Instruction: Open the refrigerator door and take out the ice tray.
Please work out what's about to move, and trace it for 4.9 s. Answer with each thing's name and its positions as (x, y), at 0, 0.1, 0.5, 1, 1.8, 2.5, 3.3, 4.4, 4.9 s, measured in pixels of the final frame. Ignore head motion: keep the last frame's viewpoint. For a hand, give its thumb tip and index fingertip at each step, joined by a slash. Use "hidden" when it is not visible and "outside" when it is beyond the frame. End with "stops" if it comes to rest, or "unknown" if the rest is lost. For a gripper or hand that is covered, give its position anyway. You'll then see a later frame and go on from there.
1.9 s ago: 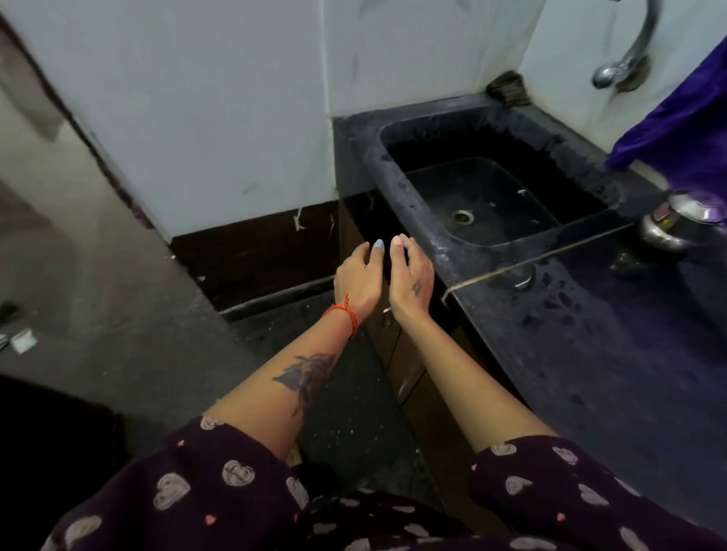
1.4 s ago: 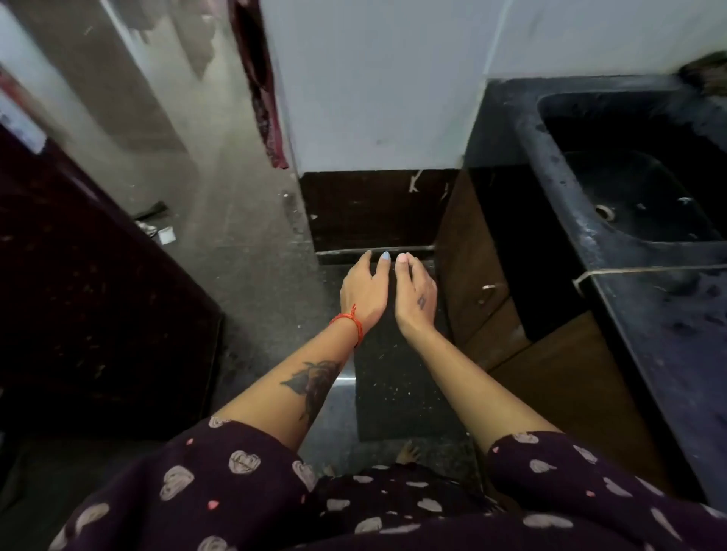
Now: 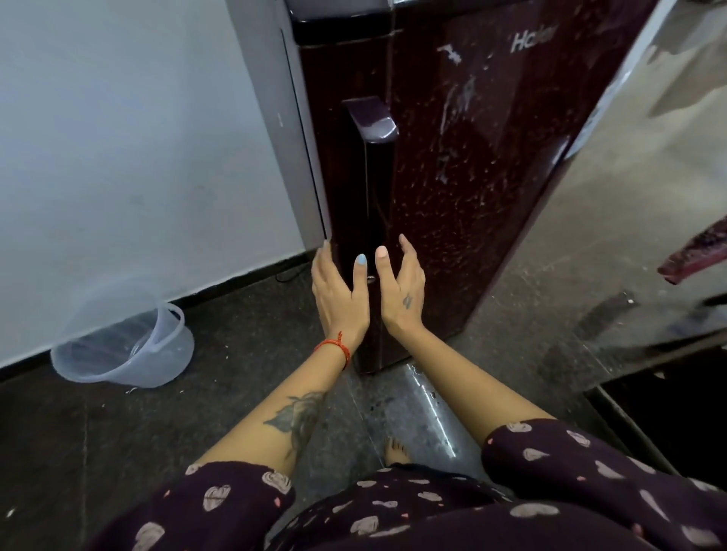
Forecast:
maroon refrigerator door: (454, 170) (454, 170) (460, 157) (455, 164) (507, 199) (530, 227) (545, 240) (563, 217) (563, 224)
left hand: (360, 256)/(327, 241) (358, 239)/(341, 228) (365, 225)/(375, 223) (372, 224)/(370, 219) (473, 325)/(463, 315) (607, 386)/(528, 372) outside/(700, 388) outside outside
right hand: (380, 248)/(401, 235) (379, 228)/(385, 219) (377, 218)/(373, 231) (376, 220)/(377, 230) (519, 315)/(489, 308) (713, 385)/(633, 336) outside outside outside

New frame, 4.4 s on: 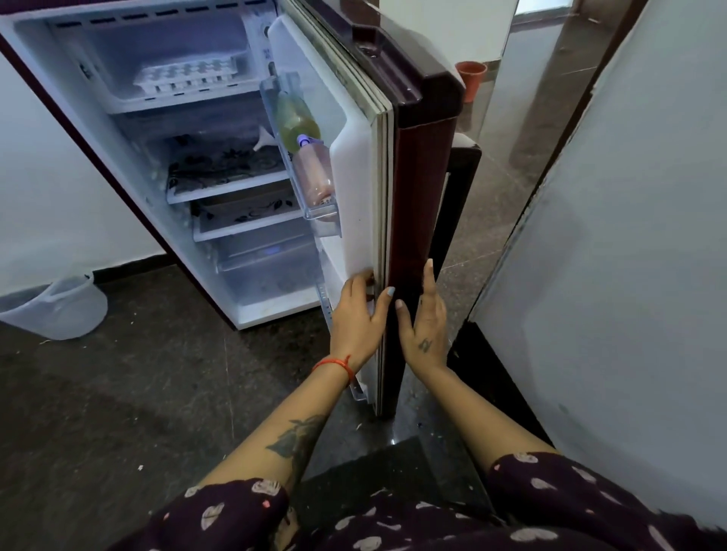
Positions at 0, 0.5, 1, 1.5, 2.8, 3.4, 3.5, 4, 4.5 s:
maroon refrigerator door: (363, 204) (378, 214) (429, 200) stops
left hand: (389, 286)/(372, 268) (374, 297)/(361, 275) (272, 296)/(254, 280) (188, 266)/(172, 250) (189, 117)/(169, 97) (172, 93)/(143, 73) (169, 88)/(140, 73) (154, 75)/(137, 79) (146, 81)/(144, 88)
right hand: (398, 297)/(430, 261) (392, 308)/(409, 285) (280, 301)/(305, 276) (194, 267)/(227, 245) (193, 116)/(217, 107) (209, 76)/(226, 63) (213, 72)/(230, 59) (213, 65)/(232, 62) (214, 72)/(233, 68)

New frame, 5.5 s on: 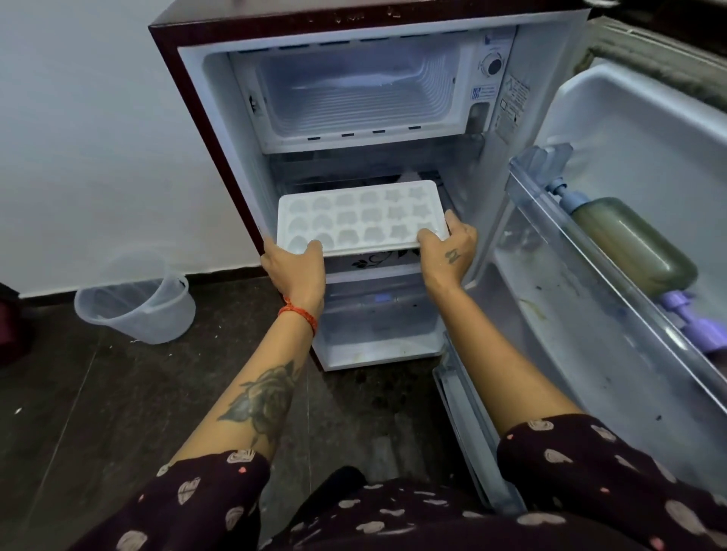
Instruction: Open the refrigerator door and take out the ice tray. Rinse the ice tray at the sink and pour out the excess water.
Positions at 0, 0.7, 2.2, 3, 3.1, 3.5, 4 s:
white ice tray: (361, 218) (341, 327) outside hidden hidden hidden hidden
left hand: (313, 244)/(275, 238) (265, 342)/(246, 327) outside unknown
right hand: (423, 232)/(427, 222) (406, 385)/(423, 358) outside unknown

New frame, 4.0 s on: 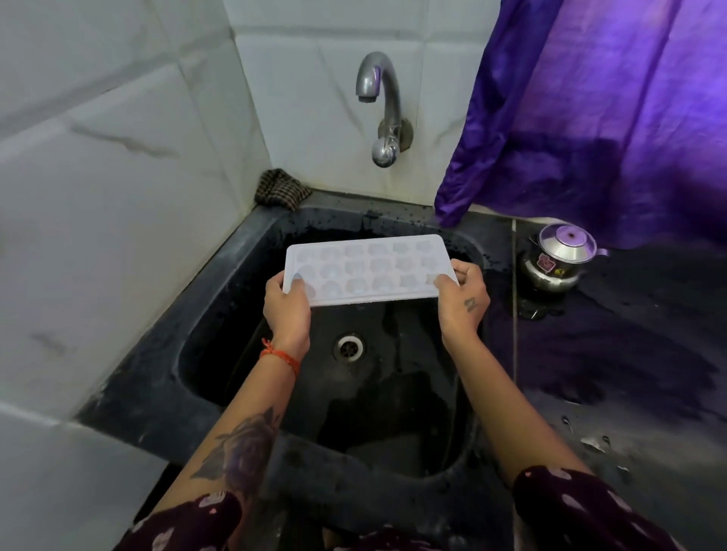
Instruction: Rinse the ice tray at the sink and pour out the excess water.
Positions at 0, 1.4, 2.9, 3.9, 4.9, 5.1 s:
white ice tray: (370, 269) (354, 234) (329, 257) (373, 261) (414, 262) (418, 264)
left hand: (295, 275)/(290, 272) (288, 229)/(293, 226) (259, 260)/(263, 254) (307, 258)/(313, 251) (349, 257)/(356, 248) (352, 261)/(359, 252)
right hand: (438, 278)/(446, 263) (371, 157)/(375, 136) (391, 247)/(393, 241) (437, 257)/(439, 251) (482, 262)/(486, 253) (486, 265)/(491, 255)

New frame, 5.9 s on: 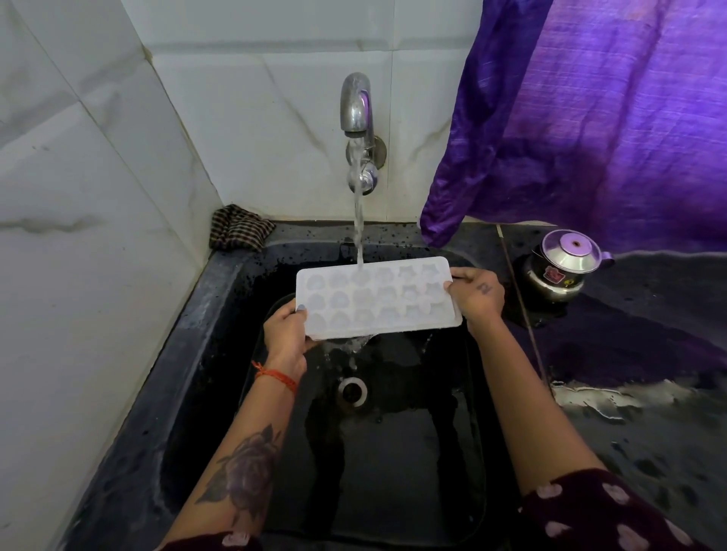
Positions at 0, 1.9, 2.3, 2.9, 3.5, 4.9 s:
white ice tray: (377, 298) hidden (335, 312) (337, 321) (337, 328) (360, 334)
right hand: (448, 282)/(447, 271) (364, 188)/(367, 168) (357, 191)/(363, 158) (386, 289)/(392, 291) (380, 311)/(393, 306) (403, 310)/(407, 303)

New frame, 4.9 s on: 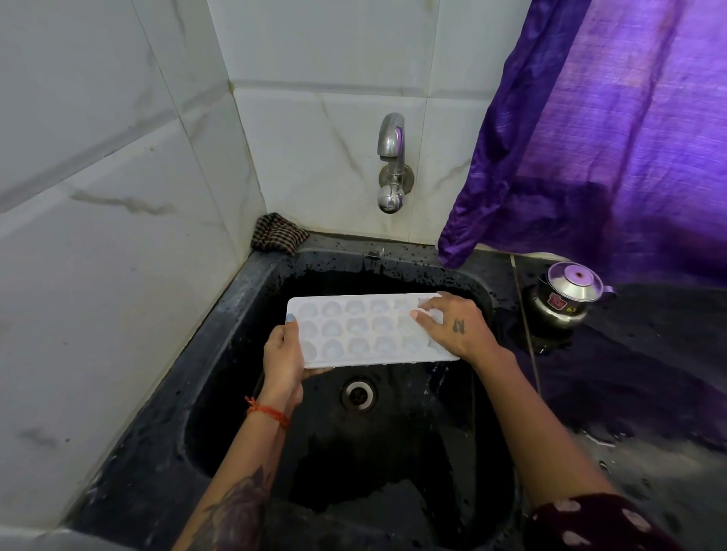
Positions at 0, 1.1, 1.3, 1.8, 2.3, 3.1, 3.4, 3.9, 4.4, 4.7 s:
white ice tray: (373, 329) (373, 321) (374, 320) (376, 321) (377, 320) (379, 317) stops
left hand: (292, 314)/(307, 325) (291, 302)/(305, 317) (292, 303)/(307, 316) (292, 301)/(306, 318) (293, 299)/(308, 314) (298, 297)/(312, 311) stops
right hand: (413, 314)/(418, 310) (399, 306)/(396, 300) (400, 305)/(401, 300) (400, 307)/(402, 303) (403, 306)/(403, 302) (381, 307)/(383, 297) (381, 307)/(380, 293) (384, 308)/(386, 297) (383, 305)/(387, 291) (363, 306)/(362, 292)

